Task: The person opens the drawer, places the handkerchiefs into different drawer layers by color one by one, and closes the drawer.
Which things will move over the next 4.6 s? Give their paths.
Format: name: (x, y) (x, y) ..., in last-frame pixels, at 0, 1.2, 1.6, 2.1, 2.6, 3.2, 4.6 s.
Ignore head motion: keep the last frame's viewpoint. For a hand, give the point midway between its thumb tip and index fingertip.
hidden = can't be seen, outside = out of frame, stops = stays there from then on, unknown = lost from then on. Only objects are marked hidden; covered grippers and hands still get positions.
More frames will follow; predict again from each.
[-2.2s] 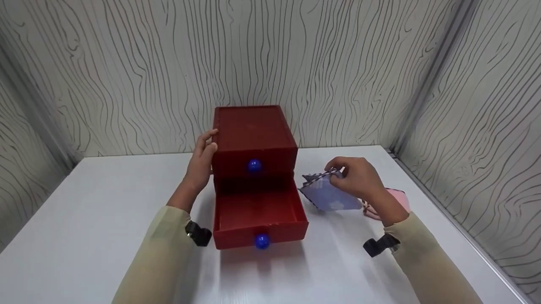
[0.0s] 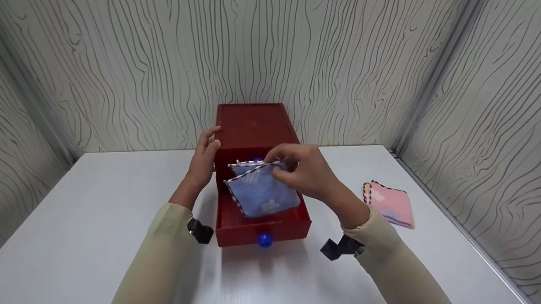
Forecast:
blue handkerchief: (262, 189) (261, 197) (259, 200) (264, 196) stops
right hand: (277, 172) (280, 192) (277, 206) (283, 211) (279, 236) (270, 256) (268, 251)

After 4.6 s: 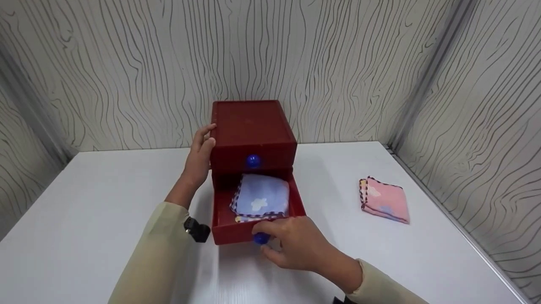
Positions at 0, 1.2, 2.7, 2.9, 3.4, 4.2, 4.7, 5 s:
red drawer with blue knob: (259, 219) (260, 217) (258, 205) (258, 203) (258, 197) (255, 187) stops
right hand: (265, 249) (267, 244) (265, 228) (265, 224) (264, 216) (262, 202) (261, 197) (260, 195)

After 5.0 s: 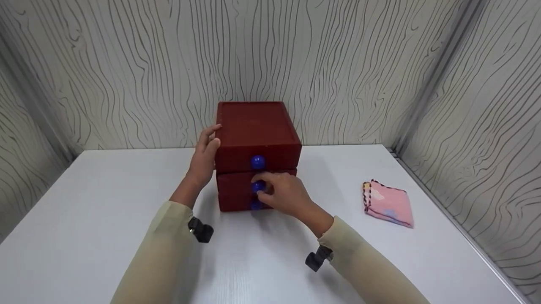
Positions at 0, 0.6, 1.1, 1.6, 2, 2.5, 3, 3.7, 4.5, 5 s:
right hand: (263, 196) (262, 195) (261, 195) (259, 194) (259, 195) (262, 215) (258, 217) (257, 215) (259, 220) (261, 229)

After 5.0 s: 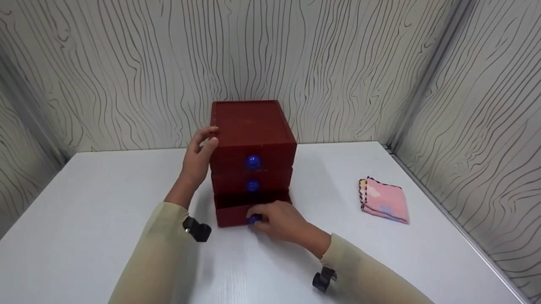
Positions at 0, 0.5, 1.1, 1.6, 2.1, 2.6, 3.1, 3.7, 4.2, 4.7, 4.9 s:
red drawer with blue knob: (254, 209) (255, 214) (255, 219) (256, 225) stops
right hand: (258, 229) (261, 238) (263, 247) (263, 259) (264, 265) (265, 271) (278, 252) (299, 226) (313, 216) (330, 208) (336, 206)

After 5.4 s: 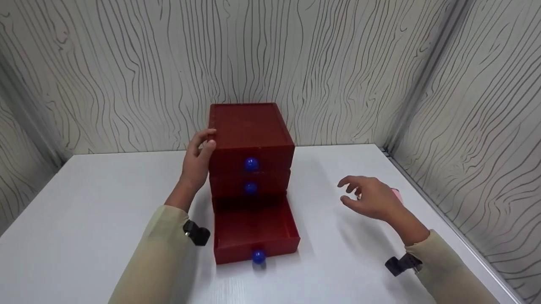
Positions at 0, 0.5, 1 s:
right hand: (347, 201) (365, 198) (372, 204)

